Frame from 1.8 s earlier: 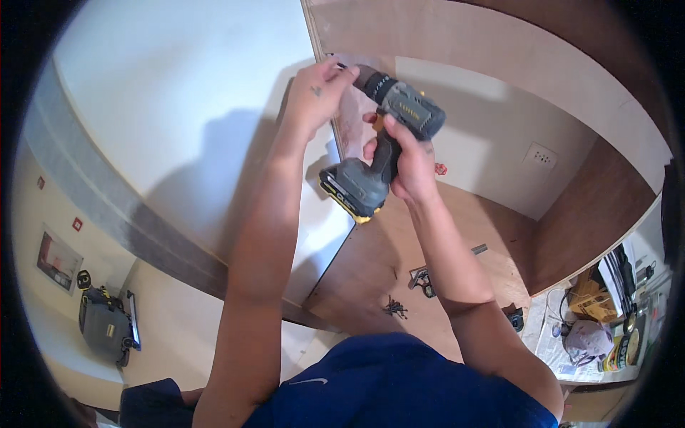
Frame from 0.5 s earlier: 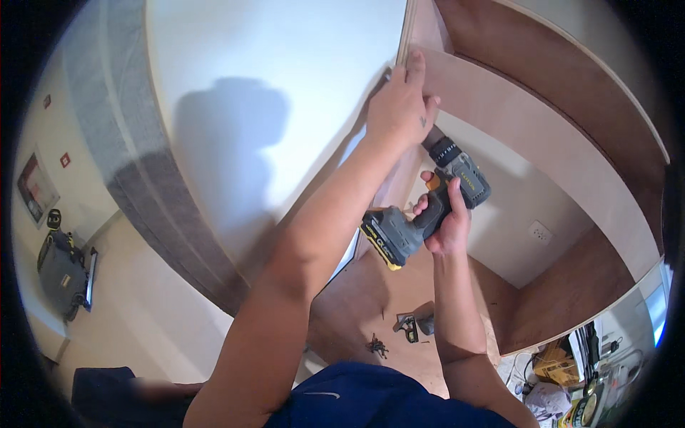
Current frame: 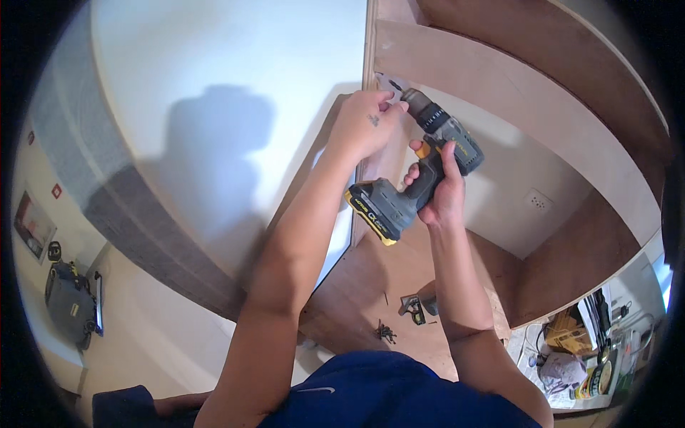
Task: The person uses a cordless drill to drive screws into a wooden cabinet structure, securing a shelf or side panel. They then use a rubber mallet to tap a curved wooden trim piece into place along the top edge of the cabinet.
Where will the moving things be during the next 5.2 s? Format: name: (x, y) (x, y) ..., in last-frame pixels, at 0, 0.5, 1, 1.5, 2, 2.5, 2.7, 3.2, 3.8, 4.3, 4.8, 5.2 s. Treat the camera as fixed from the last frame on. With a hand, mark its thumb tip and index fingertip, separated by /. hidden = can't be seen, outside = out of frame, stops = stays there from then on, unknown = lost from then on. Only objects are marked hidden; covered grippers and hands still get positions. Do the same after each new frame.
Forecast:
grey and yellow cordless drill: (428, 167) (429, 163) (432, 163) (432, 166) (434, 164) (433, 165) (432, 173) (477, 244) (474, 249) (467, 267) (438, 224) (396, 177)
small black screw: (380, 75) (380, 82) (381, 83) (381, 84) (380, 85) (381, 90) (380, 91) hidden hidden (409, 173) hidden hidden
left hand: (399, 102)/(388, 97) (406, 105)/(404, 106) (416, 109)/(414, 110) (409, 111)/(407, 109) (392, 99)/(393, 97) (381, 78)/(397, 78) (373, 82)/(387, 84) (388, 68)/(383, 72) (384, 65)/(382, 67) (399, 155)/(411, 154) (376, 26)/(380, 33) outside
right hand: (453, 143)/(428, 136) (450, 137)/(425, 134) (440, 138)/(427, 136) (439, 141)/(428, 138) (443, 139)/(430, 138) (442, 139)/(426, 140) (442, 151)/(427, 148) (495, 235)/(480, 217) (498, 241)/(476, 223) (481, 271)/(464, 239) (467, 211)/(430, 201) (421, 158)/(398, 146)

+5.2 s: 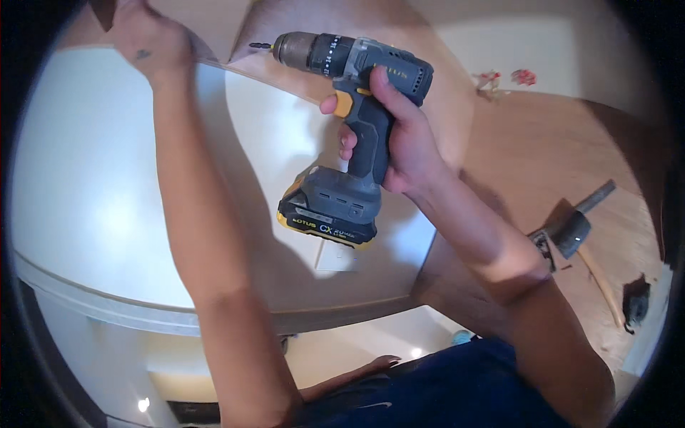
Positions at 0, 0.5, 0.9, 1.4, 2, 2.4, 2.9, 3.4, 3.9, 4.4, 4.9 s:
grey and yellow cordless drill: (366, 126) (340, 130) (337, 136) (336, 141) (333, 141) (336, 136) (337, 137) (337, 137) (345, 138) (333, 149) (336, 144)
left hand: (128, 8)/outside (111, 11)/outside (105, 19)/outside outside outside outside outside outside/(140, 1) outside (120, 9)/outside (116, 14)/outside
right hand: (379, 72)/(339, 86) (365, 65)/(311, 84) (359, 79)/(303, 98) (360, 82)/(302, 100) (358, 85)/(302, 106) (355, 86)/(308, 119) (343, 85)/(296, 114) (367, 81)/(306, 101) (366, 87)/(308, 114) (360, 89)/(303, 113) (360, 84)/(305, 106)

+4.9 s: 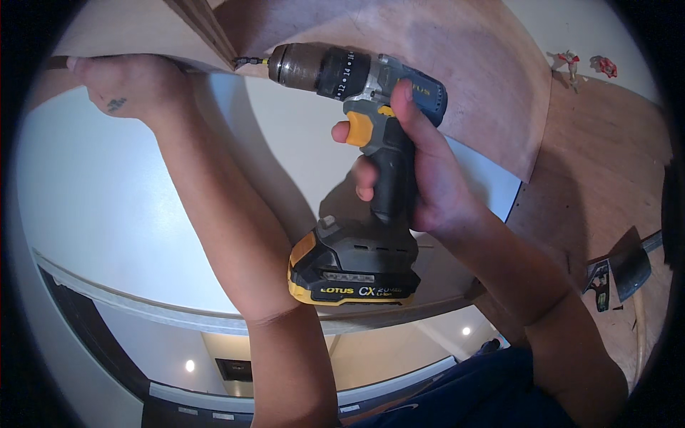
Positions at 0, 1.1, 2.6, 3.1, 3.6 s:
grey and yellow cordless drill: (389, 156) (411, 131) (408, 133) (403, 137) (402, 133)
left hand: (88, 59)/(114, 26) (120, 17)/(119, 16) (123, 21)/(119, 23) (129, 17)/(123, 19) (147, 7)/(128, 14)
right hand: (416, 80)/(350, 104) (410, 44)/(358, 90) (388, 99)/(365, 94) (381, 103)/(366, 108) (382, 99)/(364, 103)

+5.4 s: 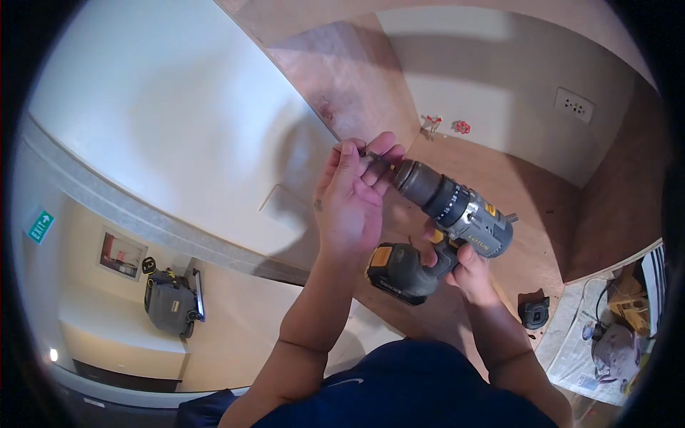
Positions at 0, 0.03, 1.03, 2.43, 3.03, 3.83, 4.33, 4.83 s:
grey and yellow cordless drill: (445, 235) (444, 233) (371, 153) (339, 127) (338, 124) (343, 119) stops
small black screw: (361, 151) (360, 150) (301, 84) (277, 51) (277, 50) (279, 46) stops
left hand: (341, 148)/(360, 143) (342, 147)/(360, 142) (289, 81)/(304, 84) (271, 47)/(280, 50) (271, 47)/(280, 50) (285, 46)/(287, 55) (262, 50)/(262, 53) outside
right hand: (466, 253)/(451, 188) (465, 250)/(448, 188) (387, 137)/(361, 126) (364, 100)/(322, 100) (364, 97)/(320, 101) (364, 91)/(330, 94) stops

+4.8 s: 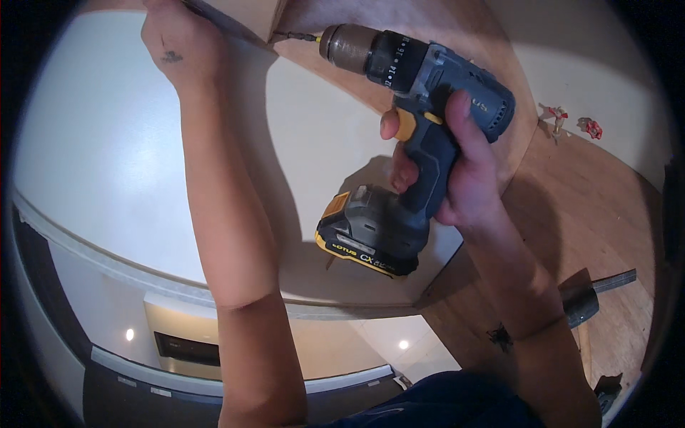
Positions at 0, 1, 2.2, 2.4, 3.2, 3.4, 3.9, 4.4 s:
grey and yellow cordless drill: (428, 146) (436, 137) (428, 133) (429, 134) (422, 136) (419, 132) (415, 131) (413, 122)
left hand: outside outside outside (126, 27)/outside outside outside outside (152, 5)/outside
right hand: (464, 88)/(401, 90) (472, 75)/(404, 93) (456, 62)/(403, 85) (449, 64)/(403, 90) (430, 66)/(396, 88) (425, 67)/(396, 87) (419, 65)/(393, 87) (402, 66)/(379, 84)

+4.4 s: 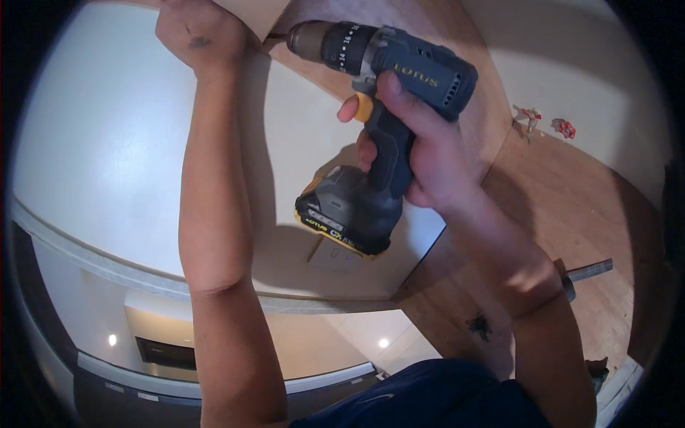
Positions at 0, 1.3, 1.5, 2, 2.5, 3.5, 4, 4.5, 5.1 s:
grey and yellow cordless drill: (387, 126) (522, 307) (532, 346) (532, 419) outside hidden hidden (513, 386) (471, 317)
left hand: (153, 6)/outside (252, 43)/(229, 32) (267, 7)/(224, 16) (284, 46)/(270, 13) unknown
right hand: (378, 77)/(358, 92) (550, 288)/(515, 287) (561, 339)/(534, 328) (543, 419)/(550, 399) unknown

